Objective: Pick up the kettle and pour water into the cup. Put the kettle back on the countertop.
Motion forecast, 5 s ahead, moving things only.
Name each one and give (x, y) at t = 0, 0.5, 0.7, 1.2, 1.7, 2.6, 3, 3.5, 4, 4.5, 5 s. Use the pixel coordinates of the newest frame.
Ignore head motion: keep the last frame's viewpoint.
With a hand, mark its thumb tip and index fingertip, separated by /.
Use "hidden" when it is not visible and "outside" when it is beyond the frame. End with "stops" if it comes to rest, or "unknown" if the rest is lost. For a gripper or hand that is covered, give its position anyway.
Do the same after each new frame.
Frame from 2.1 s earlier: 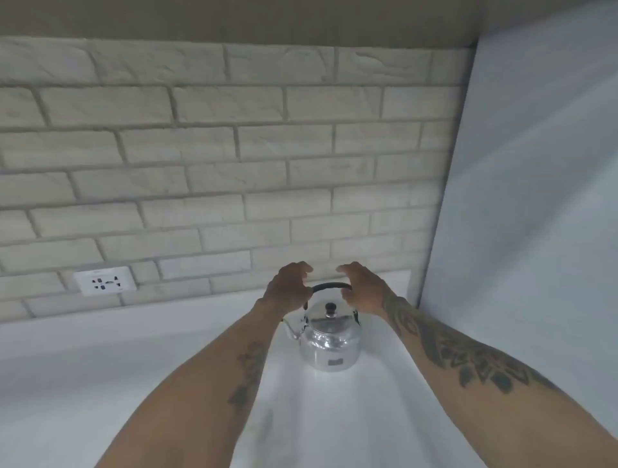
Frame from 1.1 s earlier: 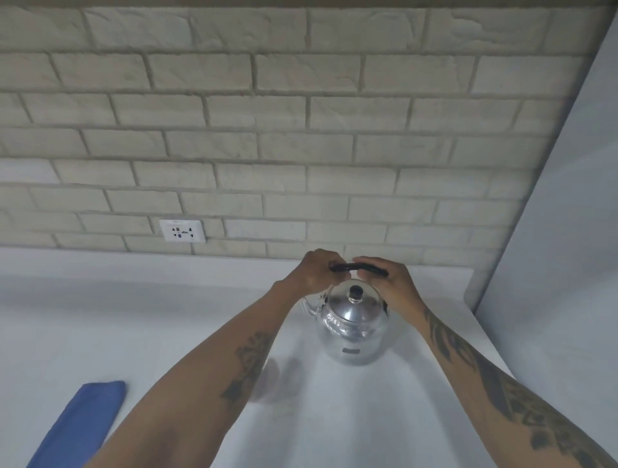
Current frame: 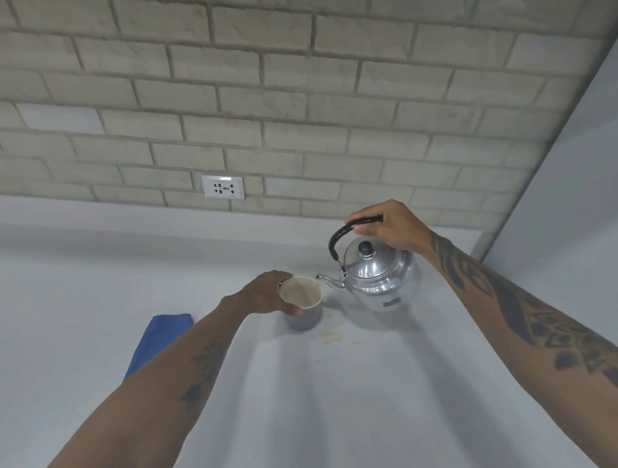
silver kettle with black handle: (375, 273) (378, 261) (378, 258) (380, 253) (383, 248) hidden hidden (388, 261) (381, 253) (411, 239) (417, 249)
left hand: (301, 313)/(292, 291) (302, 314)/(295, 295) (302, 315)/(294, 297) (302, 314)/(294, 296) (302, 314)/(293, 295) (302, 315)/(294, 294) (302, 315)/(293, 297) (301, 309)/(293, 270) (373, 214)/(372, 200) (408, 191)/(405, 185) (415, 210)/(415, 205)
right hand: (356, 229)/(347, 221) (346, 222)/(336, 217) (343, 221)/(334, 216) (339, 220)/(331, 217) (338, 218)/(331, 215) unknown

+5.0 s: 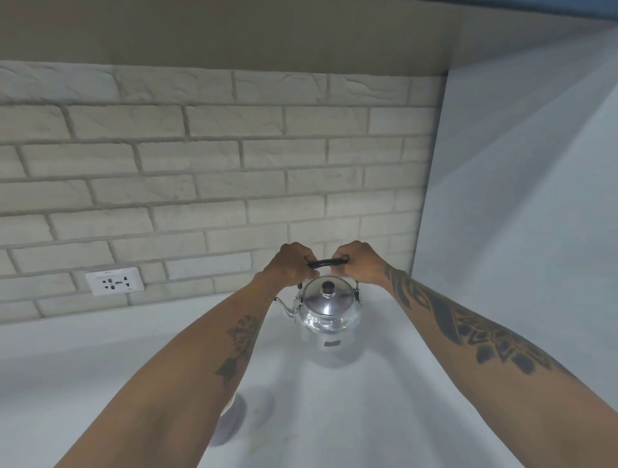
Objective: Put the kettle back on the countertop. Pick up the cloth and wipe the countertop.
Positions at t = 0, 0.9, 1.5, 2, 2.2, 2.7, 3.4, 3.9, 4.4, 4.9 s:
silver kettle with black handle: (328, 314) (321, 331) stops
folded blue cloth: outside outside outside outside outside outside outside (182, 423) (353, 439) (355, 439)
left hand: (316, 275)/(316, 269) (310, 293)/(310, 293) (271, 282)/(257, 248) (144, 341)/(121, 303) (33, 425)/(1, 386) outside outside outside outside (214, 465)/outside
right hand: (336, 271)/(336, 270) (328, 290)/(327, 290) (294, 273)/(301, 244) (167, 317)/(177, 278) (78, 378)/(90, 333) outside outside (184, 375)/(169, 372) (356, 391)/(340, 391) (340, 437)/(341, 437)

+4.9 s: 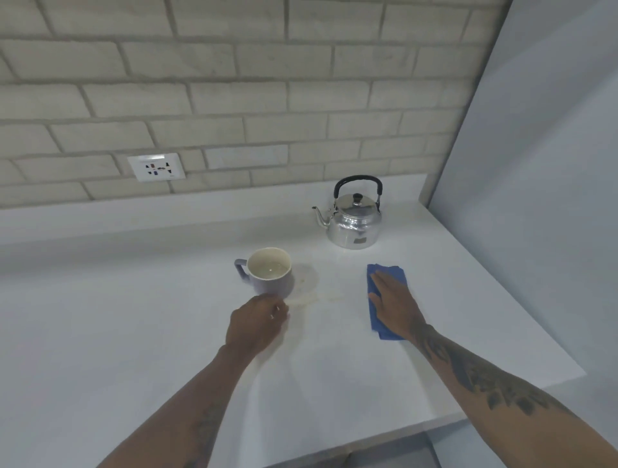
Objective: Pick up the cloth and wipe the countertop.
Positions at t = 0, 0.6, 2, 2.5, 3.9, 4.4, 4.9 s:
folded blue cloth: (388, 301) (318, 308) (265, 367) (316, 344) (342, 318) (342, 318) (326, 299)
left hand: (282, 307)/(281, 313) (226, 338)/(231, 321) (220, 336)/(226, 320) (211, 340)/(216, 314) (348, 327)/(329, 315) (358, 334)/(331, 318) (348, 324)/(330, 312)
right hand: (379, 297)/(379, 298) (305, 309)/(305, 293) (249, 364)/(252, 345) (303, 343)/(296, 316) (345, 284)/(339, 268) (339, 291)/(345, 288) (320, 268)/(318, 264)

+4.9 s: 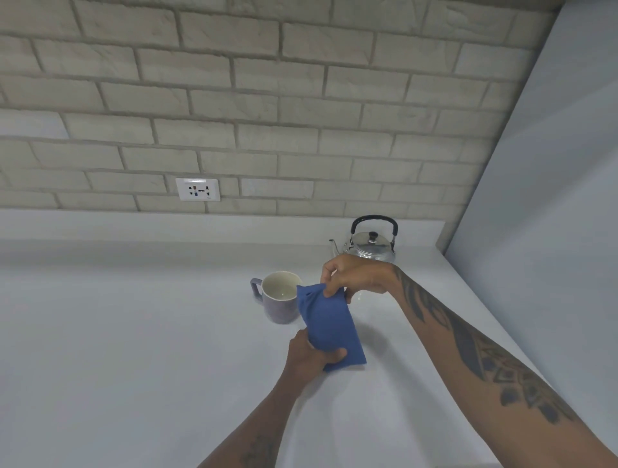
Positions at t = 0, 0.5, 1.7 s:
folded blue cloth: (330, 326) (235, 303) (174, 361)
left hand: (349, 354)/(333, 339) (242, 340)/(233, 332) (157, 401)/(124, 391)
right hand: (328, 294)/(326, 290) (243, 261)/(241, 255) (195, 317)/(191, 315)

